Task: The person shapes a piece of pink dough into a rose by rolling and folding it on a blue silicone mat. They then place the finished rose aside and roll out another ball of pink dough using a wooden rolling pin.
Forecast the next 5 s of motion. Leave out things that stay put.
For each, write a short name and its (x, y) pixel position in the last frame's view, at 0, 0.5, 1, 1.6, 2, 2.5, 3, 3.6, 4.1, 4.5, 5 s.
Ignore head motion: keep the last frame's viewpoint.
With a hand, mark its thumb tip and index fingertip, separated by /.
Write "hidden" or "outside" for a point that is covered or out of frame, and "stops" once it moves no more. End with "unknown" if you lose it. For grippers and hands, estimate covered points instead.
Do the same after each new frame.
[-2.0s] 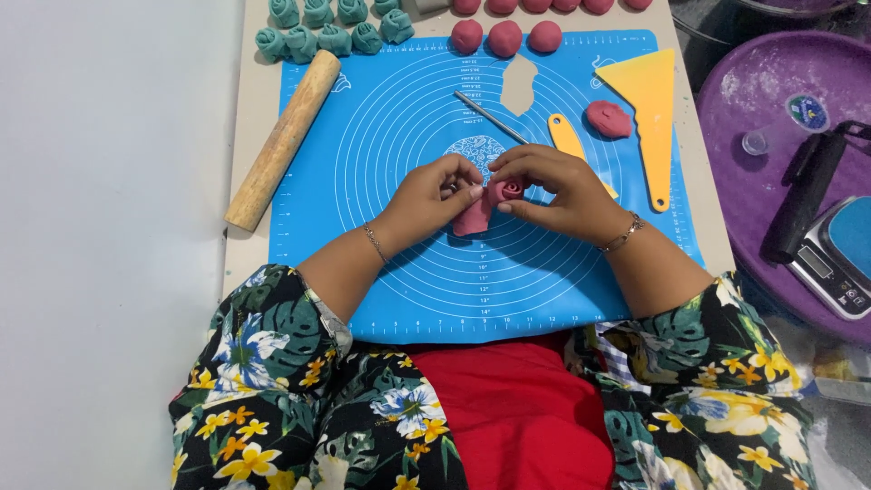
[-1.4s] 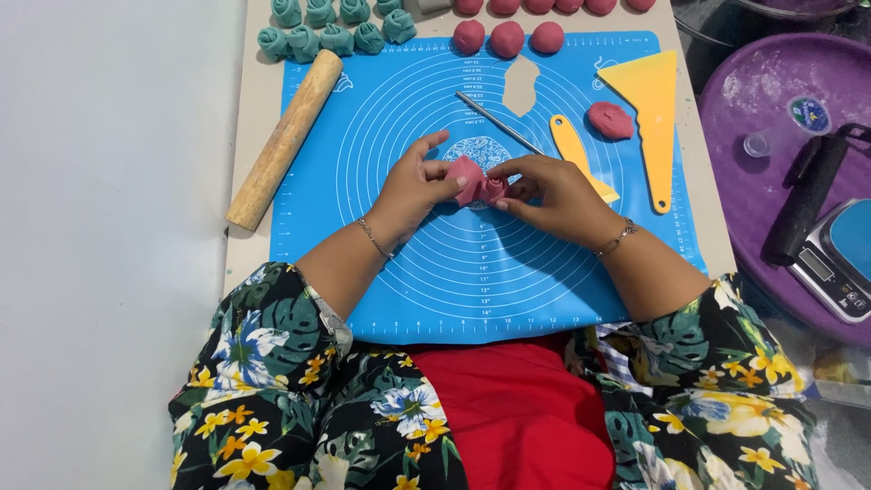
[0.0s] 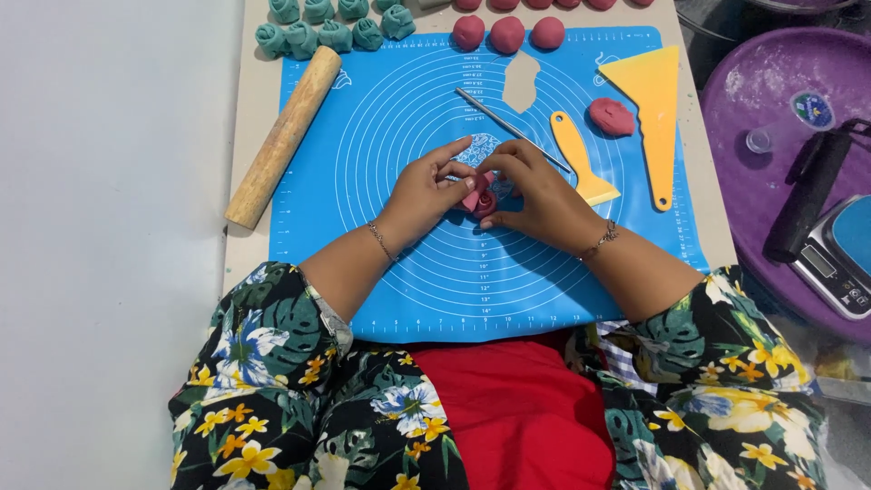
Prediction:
left hand: (472, 184)/(470, 137) (474, 196)/(478, 161) (473, 202)/(483, 180) (479, 212)/(482, 189) (480, 216)/(482, 190) (485, 219)/(488, 185) (480, 217)/(490, 186) (475, 216)/(489, 182) (468, 199)/(481, 181) (471, 199)/(483, 182) (471, 207)/(484, 183)
right hand: (486, 220)/(476, 170) (491, 220)/(477, 179) (497, 212)/(485, 186) (504, 205)/(492, 187) (504, 205)/(496, 189) (503, 204)/(497, 192) (498, 213)/(497, 194) (490, 214)/(493, 192) (497, 210)/(497, 191) stops

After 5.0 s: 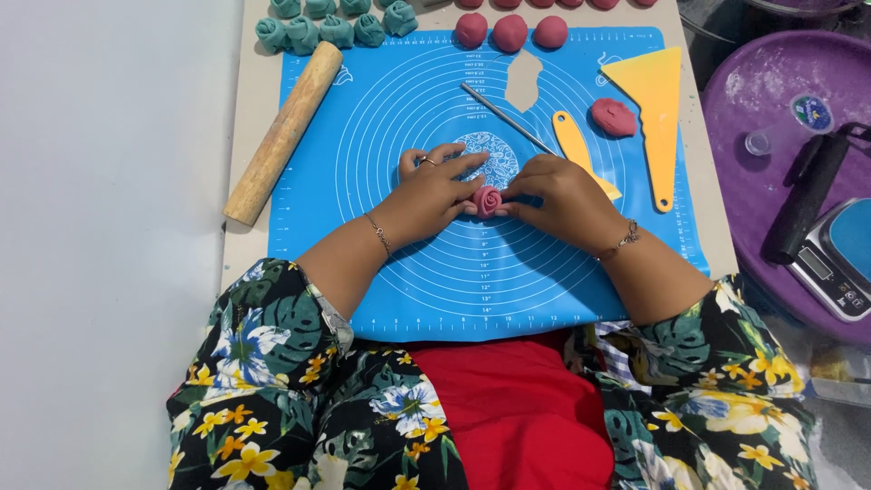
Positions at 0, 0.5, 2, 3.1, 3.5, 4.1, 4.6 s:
left hand: (472, 207)/(486, 183) (472, 212)/(482, 182) (477, 217)/(486, 186) (463, 193)/(472, 184) (465, 191)/(472, 177) (490, 219)/(497, 186) (490, 224)/(496, 186)

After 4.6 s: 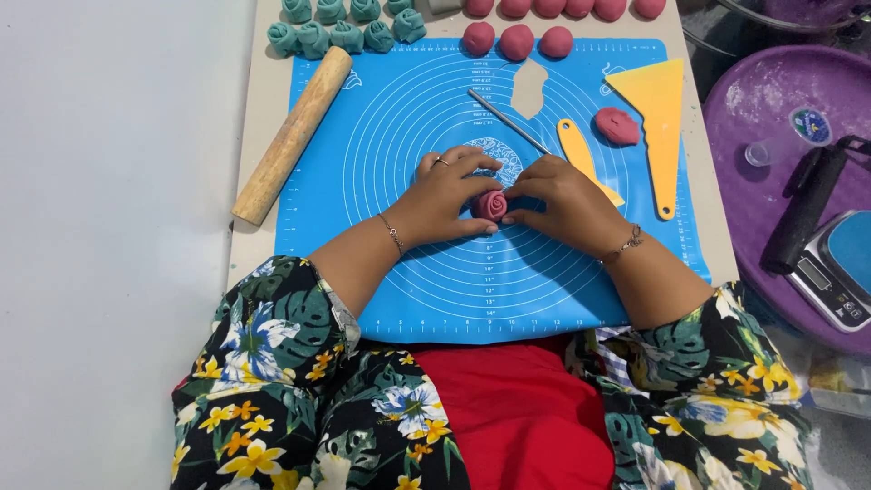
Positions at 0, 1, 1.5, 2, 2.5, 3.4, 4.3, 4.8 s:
left hand: (494, 228)/(500, 191) (493, 230)/(499, 191) (493, 227)/(499, 192) (493, 227)/(498, 192) (480, 224)/(490, 190) (474, 209)/(482, 196) (490, 223)/(497, 190) (489, 224)/(504, 181)
right hand: (512, 215)/(506, 197) (510, 219)/(504, 193) (511, 220)/(505, 194) (510, 217)/(505, 195) (504, 219)/(501, 194) (504, 218)/(498, 189) (528, 206)/(526, 176) (617, 115)/(602, 101)

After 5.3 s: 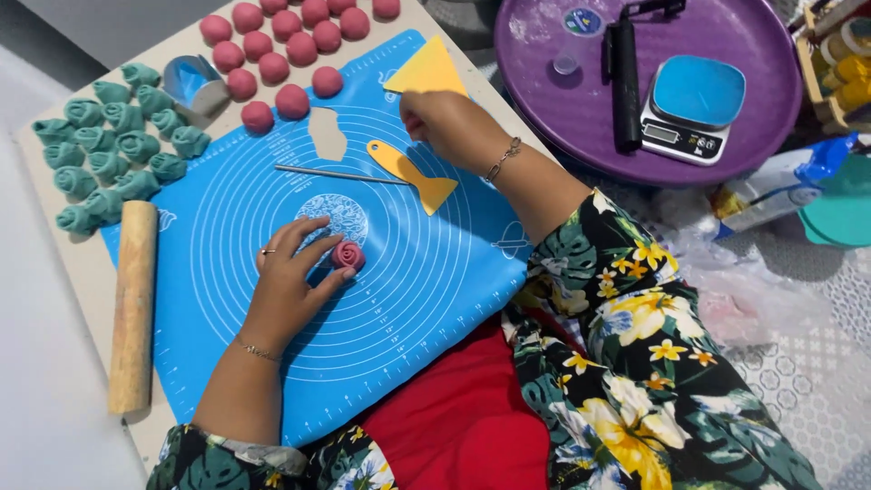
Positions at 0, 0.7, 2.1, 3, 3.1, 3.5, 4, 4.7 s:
flattened pink dough piece: (414, 127) (582, 165) (533, 174) (525, 189) (527, 191) (544, 201) (550, 189) (520, 165)
left hand: (351, 275)/(344, 239) (349, 275)/(340, 241) (351, 280)/(340, 240) (347, 289)/(339, 247) (351, 288)/(343, 247) (367, 293)/(356, 251) (362, 284)/(352, 246) (360, 283)/(349, 241)
right hand: (424, 126)/(410, 126) (569, 162)/(564, 138) (532, 162)/(515, 149) (533, 168)/(512, 162) (534, 170)/(513, 164) (538, 187)/(522, 180) (536, 178)/(524, 172) (498, 154)/(489, 146)

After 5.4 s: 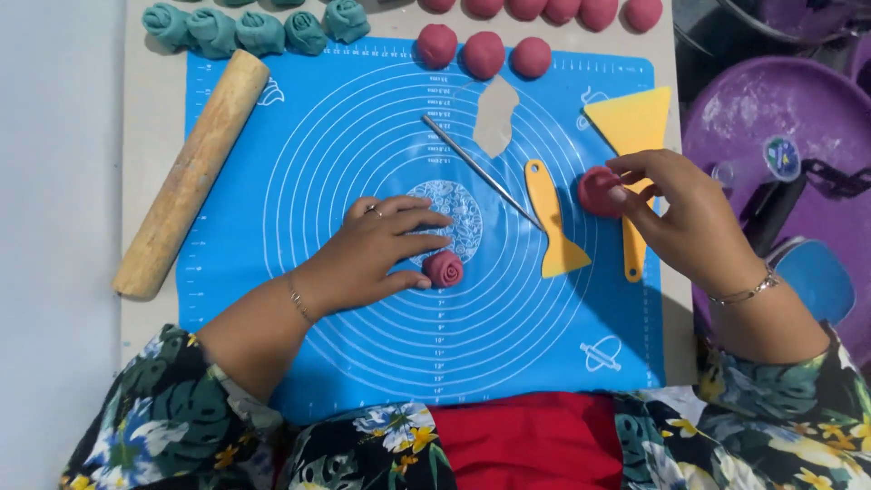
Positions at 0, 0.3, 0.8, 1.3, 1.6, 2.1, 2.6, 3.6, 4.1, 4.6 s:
pink dough rose: (442, 269) (442, 276) (444, 291) (443, 281) (444, 279) (521, 232) (788, 173) (357, 85) (367, 82) (424, 67)
left hand: (425, 285)/(451, 246) (429, 288)/(449, 247) (379, 234)/(417, 218) (426, 209)/(435, 191) (420, 218)/(429, 204) (425, 234)/(432, 203) (425, 220)/(432, 192) (353, 158)/(320, 112) (351, 159)/(317, 110) (377, 103)/(382, 90)
right hand: (614, 196)/(607, 164) (579, 252)/(572, 212) (468, 263)/(450, 234) (437, 308)/(430, 262) (446, 297)/(432, 263) (511, 253)/(517, 205) (743, 209)/(795, 130) (344, 104)/(349, 68) (358, 101)/(361, 61) (419, 81)/(422, 57)

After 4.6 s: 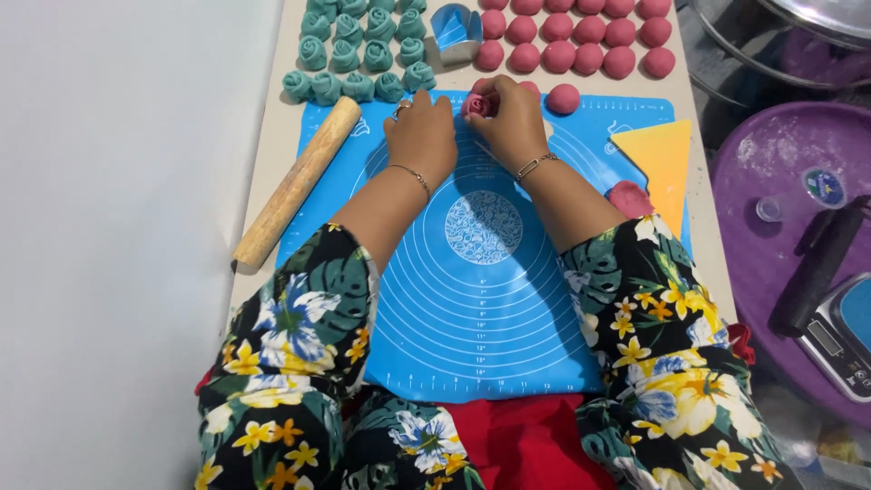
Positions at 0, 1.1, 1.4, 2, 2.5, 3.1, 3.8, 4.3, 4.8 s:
pink dough rose: (476, 106) (458, 102) (448, 107) stops
pink dough ball: (562, 99) (562, 99) (562, 99) (562, 99) (562, 99) (562, 99) (561, 98) (560, 97) (646, 16)
left hand: (438, 134)/(443, 123) (425, 110)/(429, 108) (415, 126)/(427, 120) (434, 129)/(438, 114) (430, 129)/(436, 117) (450, 137)/(434, 110) (454, 138)/(431, 103) stops
right hand: (471, 116)/(475, 97) (455, 114)/(466, 88) (443, 116)/(450, 100) (535, 99)/(533, 110) (487, 103)/(474, 73) (493, 115)/(487, 85) (530, 70)/(518, 68) (551, 115)/(555, 86) (618, 25)/(635, 30)

